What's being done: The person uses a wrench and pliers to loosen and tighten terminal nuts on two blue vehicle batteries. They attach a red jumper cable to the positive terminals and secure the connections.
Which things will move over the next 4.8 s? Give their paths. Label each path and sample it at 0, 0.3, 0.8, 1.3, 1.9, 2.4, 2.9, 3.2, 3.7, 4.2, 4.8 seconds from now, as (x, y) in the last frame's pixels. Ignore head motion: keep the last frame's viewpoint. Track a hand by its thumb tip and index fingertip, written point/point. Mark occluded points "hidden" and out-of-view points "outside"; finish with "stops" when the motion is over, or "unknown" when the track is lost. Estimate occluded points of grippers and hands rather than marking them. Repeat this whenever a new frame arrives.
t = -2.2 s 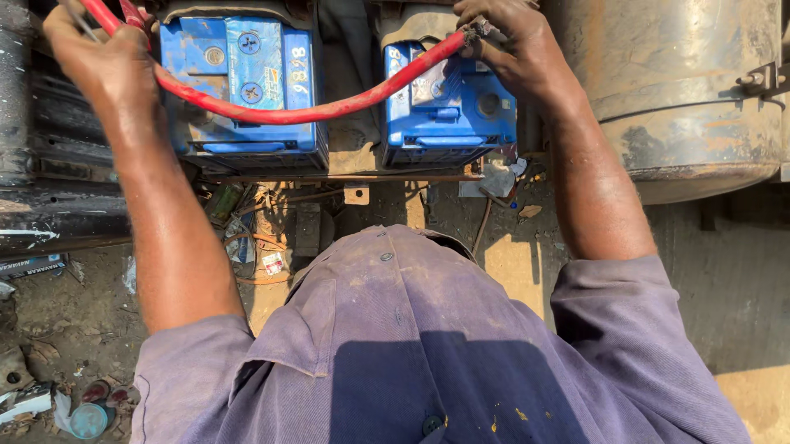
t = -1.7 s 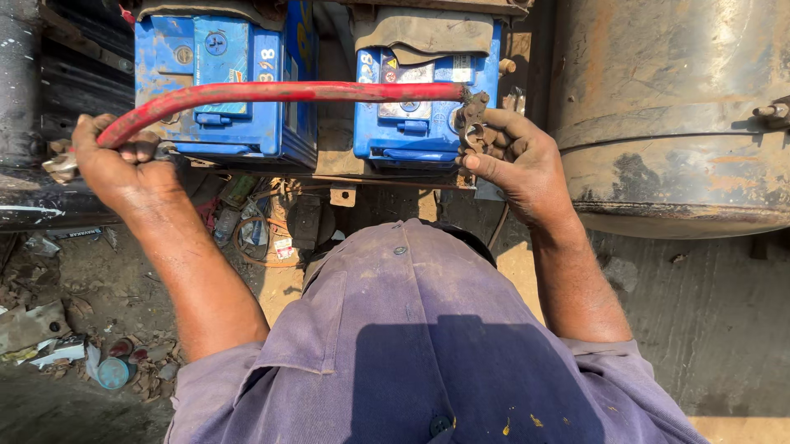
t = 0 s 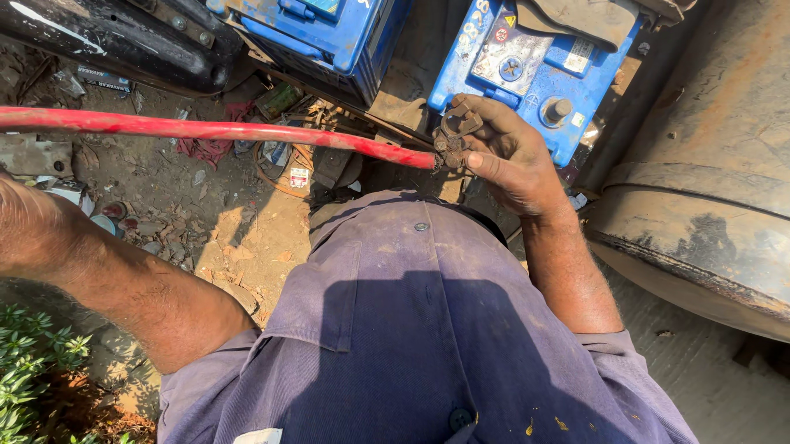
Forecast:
red battery cable with metal clamps: (185, 128) (186, 149) (189, 137) (147, 136) (239, 152) (174, 76) outside outside outside (574, 2) outside
silver open-end wrench: hidden hidden hidden hidden (84, 79) (1, 127) (25, 133) (7, 143) outside (254, 7) outside
right hand: (471, 156)/(461, 100) (454, 185)/(464, 92) (442, 183)/(455, 97) (440, 172)/(457, 87) (419, 128)/(417, 57) (400, 138)/(393, 72) (362, 110)/(350, 65) (357, 130)/(354, 110) (574, 100)/(579, 80) (613, 105)/(605, 100) (617, 99)/(614, 95)

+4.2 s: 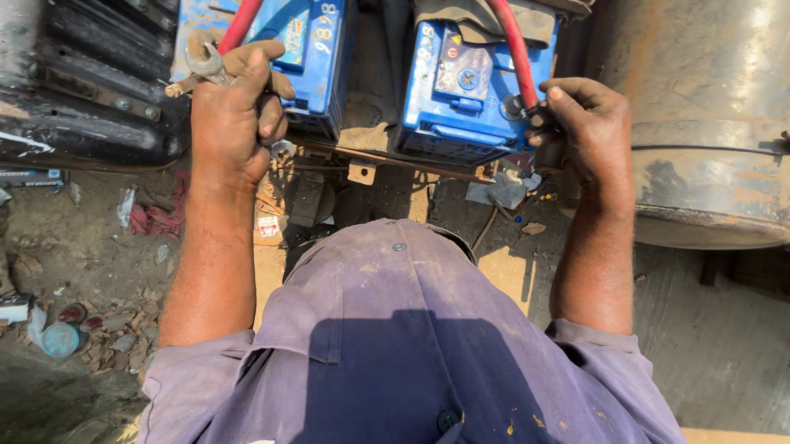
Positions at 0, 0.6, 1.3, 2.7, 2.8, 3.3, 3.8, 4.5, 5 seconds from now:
red battery cable with metal clamps: (504, 15) outside (499, 29) (494, 47) (495, 46) (502, 42) (508, 43) (520, 51) (511, 15)
silver open-end wrench: (220, 74) (200, 62) (133, 26) hidden hidden hidden (137, 96) (221, 150) (221, 165)
left hand: (248, 55)/(269, 53) (232, 54)/(204, 28) (185, 44)/(172, 24) (169, 70)/(155, 48) (168, 66)/(152, 44) (159, 76)/(173, 60) (186, 112)/(163, 81) (253, 150)/(242, 135) (264, 153)/(262, 142)
right hand: (554, 91)/(546, 88) (556, 85)/(551, 82) (562, 73)/(541, 91) (538, 136)/(574, 96) (541, 132)/(580, 95) (545, 139)/(591, 75) (520, 137)/(574, 96) (529, 120)/(542, 116) (544, 129)/(559, 110)

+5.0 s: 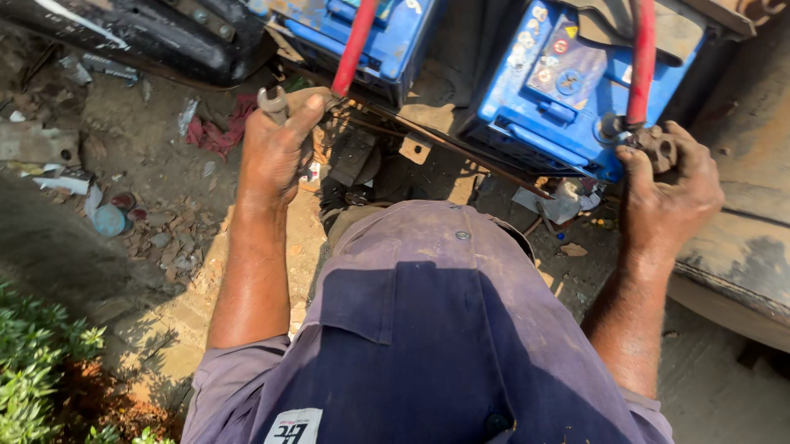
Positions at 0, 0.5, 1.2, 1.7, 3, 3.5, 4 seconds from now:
red battery cable with metal clamps: (644, 15) outside (613, 3) outside outside outside outside
silver open-end wrench: (275, 109) (256, 18) outside outside hidden outside outside
left hand: (322, 105)/(323, 93) (295, 3)/outside outside outside outside outside outside
right hand: (632, 157)/(658, 141) (627, 147)/(666, 114) (585, 127)/(636, 97) (611, 132)/(649, 107) (602, 125)/(653, 93) (591, 124)/(625, 100) (610, 136)/(647, 100)

